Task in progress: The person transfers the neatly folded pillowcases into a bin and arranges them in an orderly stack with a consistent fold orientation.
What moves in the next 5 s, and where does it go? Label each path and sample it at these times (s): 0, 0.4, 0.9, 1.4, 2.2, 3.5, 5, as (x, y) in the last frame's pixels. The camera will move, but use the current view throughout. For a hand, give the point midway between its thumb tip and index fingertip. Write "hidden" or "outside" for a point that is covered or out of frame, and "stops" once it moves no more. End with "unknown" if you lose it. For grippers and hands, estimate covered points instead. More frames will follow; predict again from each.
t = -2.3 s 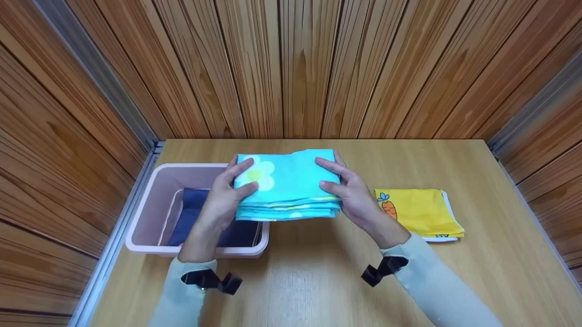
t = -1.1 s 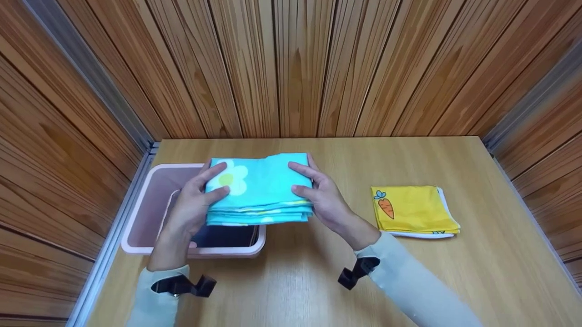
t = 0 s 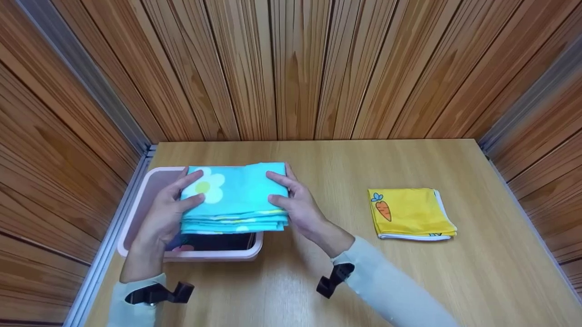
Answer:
folded turquoise flower-print pillowcase: (235, 196) (226, 197) (215, 198) (206, 198) (196, 197) (212, 222) (212, 222)
left hand: (206, 183) (198, 184) (189, 185) (183, 182) (169, 182) (175, 174) (252, 179)
right hand: (272, 185) (264, 185) (254, 187) (249, 187) (242, 188) (242, 187) (282, 176)

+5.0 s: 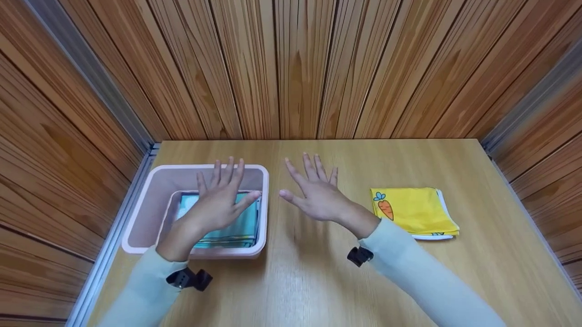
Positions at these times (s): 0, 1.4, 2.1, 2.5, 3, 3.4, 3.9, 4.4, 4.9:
folded yellow carrot-print pillowcase: (415, 213) (415, 213) (415, 213) (415, 213) (415, 213) (410, 212) (408, 212) (399, 213) (400, 221)
left hand: (256, 177) (323, 178) (348, 192) (366, 201) (385, 207) (393, 218) (396, 223) (377, 212) (378, 213)
right hand: (286, 175) (348, 173) (378, 181) (391, 184) (415, 187) (427, 194) (433, 196) (434, 201) (435, 209)

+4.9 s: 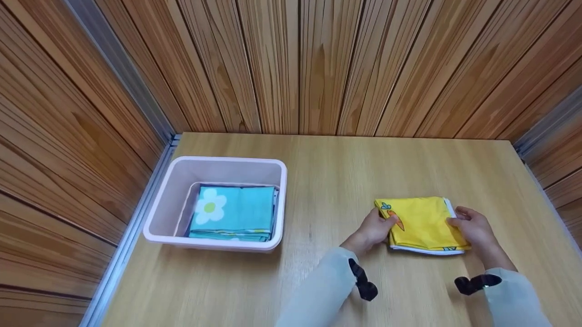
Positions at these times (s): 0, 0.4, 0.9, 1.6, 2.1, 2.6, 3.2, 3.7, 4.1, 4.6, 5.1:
left hand: (398, 214) (392, 218) (392, 217) (405, 226) (401, 227) (399, 228) (398, 227) (400, 228) (401, 225) (403, 221) (406, 216)
right hand: (460, 214) (458, 216) (456, 214) (442, 222) (442, 224) (443, 223) (445, 223) (447, 222) (450, 220) (453, 216) (458, 212)

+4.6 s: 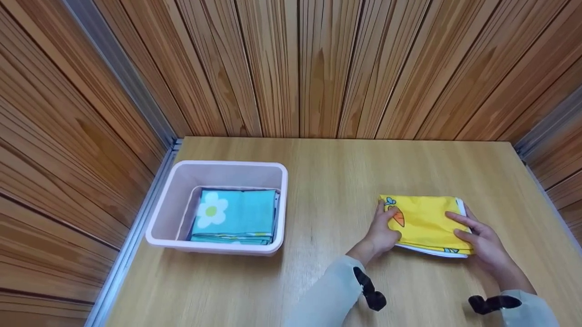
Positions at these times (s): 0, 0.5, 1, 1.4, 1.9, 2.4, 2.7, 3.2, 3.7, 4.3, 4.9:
folded yellow carrot-print pillowcase: (426, 224) (429, 221) (435, 218) (439, 216) (444, 212) (448, 208) (448, 205) (449, 202) (444, 200) (436, 198) (424, 196)
left hand: (404, 223) (407, 219) (410, 214) (414, 211) (418, 208) (420, 204) (421, 202) (420, 197) (415, 195) (406, 193) (393, 190)
right hand: (454, 218) (459, 214) (464, 211) (468, 209) (473, 206) (477, 202) (478, 199) (479, 197) (475, 195) (469, 192) (459, 190)

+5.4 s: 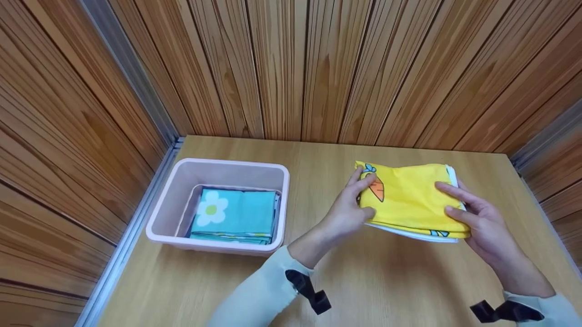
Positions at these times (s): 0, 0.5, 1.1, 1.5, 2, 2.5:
folded yellow carrot-print pillowcase: (411, 201) (400, 199) (381, 195) (365, 195) (346, 193) (324, 191)
left hand: (379, 193) (367, 191) (349, 189) (333, 189) (314, 187) (291, 186)
right hand: (445, 196) (435, 192) (415, 190) (398, 189) (379, 187) (356, 185)

